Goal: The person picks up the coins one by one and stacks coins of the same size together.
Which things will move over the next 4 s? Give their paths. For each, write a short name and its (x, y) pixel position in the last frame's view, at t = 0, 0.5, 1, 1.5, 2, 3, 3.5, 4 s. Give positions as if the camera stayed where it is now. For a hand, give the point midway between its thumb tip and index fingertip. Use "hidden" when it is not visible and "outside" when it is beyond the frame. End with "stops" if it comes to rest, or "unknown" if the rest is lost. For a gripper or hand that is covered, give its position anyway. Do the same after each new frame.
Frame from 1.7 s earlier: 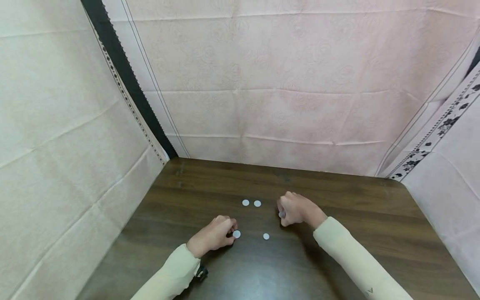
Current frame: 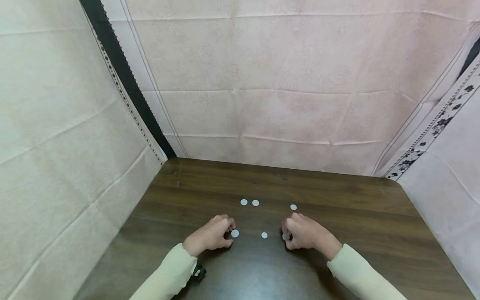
left hand: (231, 236) (247, 230) (272, 234) (280, 236) stops
right hand: (286, 237) (285, 237) (286, 238) (291, 240) (289, 240) (295, 218) (295, 209) (293, 208)

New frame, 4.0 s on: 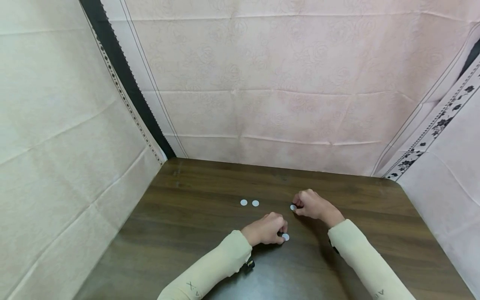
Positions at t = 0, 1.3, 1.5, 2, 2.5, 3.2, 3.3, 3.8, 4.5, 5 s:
silver coin: (293, 208) (292, 207) (292, 207) (292, 207) (292, 207) (295, 210) (295, 212) (295, 219) (295, 227) (293, 234)
right hand: (293, 208) (293, 211) (294, 211) (292, 210) (291, 210) (294, 214) (294, 215) (294, 221) (294, 230) (293, 236)

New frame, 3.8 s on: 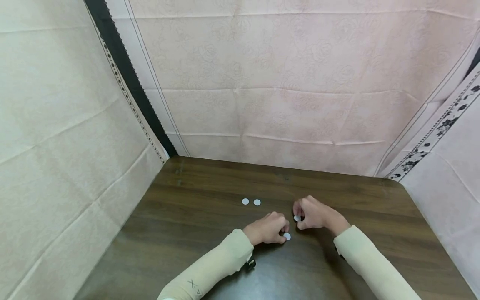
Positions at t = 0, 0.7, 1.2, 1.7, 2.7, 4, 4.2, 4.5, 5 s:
silver coin: (297, 218) (296, 227) (295, 233) (293, 235) (289, 236) stops
left hand: (284, 238) (284, 237) (284, 238) (283, 238) (282, 238) (280, 238) (280, 238) (280, 235) (266, 221)
right hand: (296, 221) (296, 229) (295, 235) (294, 238) (289, 239) stops

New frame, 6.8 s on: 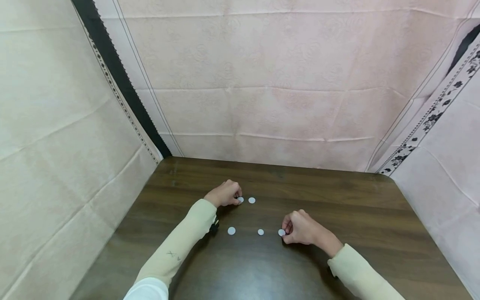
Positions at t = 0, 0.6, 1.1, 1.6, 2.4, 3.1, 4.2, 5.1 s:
silver coin: (241, 199) (241, 200) (243, 200) (244, 201) (247, 207) (248, 217) stops
left hand: (239, 201) (239, 202) (239, 202) (241, 204) (245, 209) (245, 220) stops
right hand: (283, 236) (282, 236) (282, 236) (282, 236) (283, 236) (282, 236) (281, 230) (260, 203)

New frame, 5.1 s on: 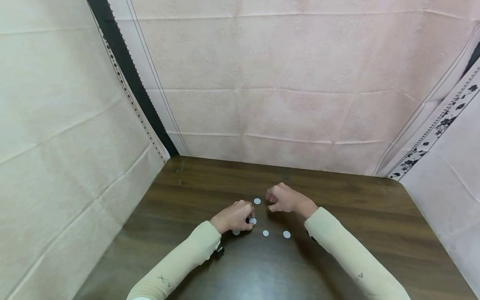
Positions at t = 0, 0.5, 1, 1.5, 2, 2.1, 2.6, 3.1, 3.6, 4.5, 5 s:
silver coin: (257, 201) (257, 201) (256, 200) (256, 202) (257, 202) (257, 202) (259, 204) (261, 211) (261, 217) (256, 220) (255, 220)
right hand: (266, 204) (257, 201) (255, 202) (255, 202) (256, 204) (255, 205) (257, 207) (259, 213) (260, 219) (256, 222) (254, 223)

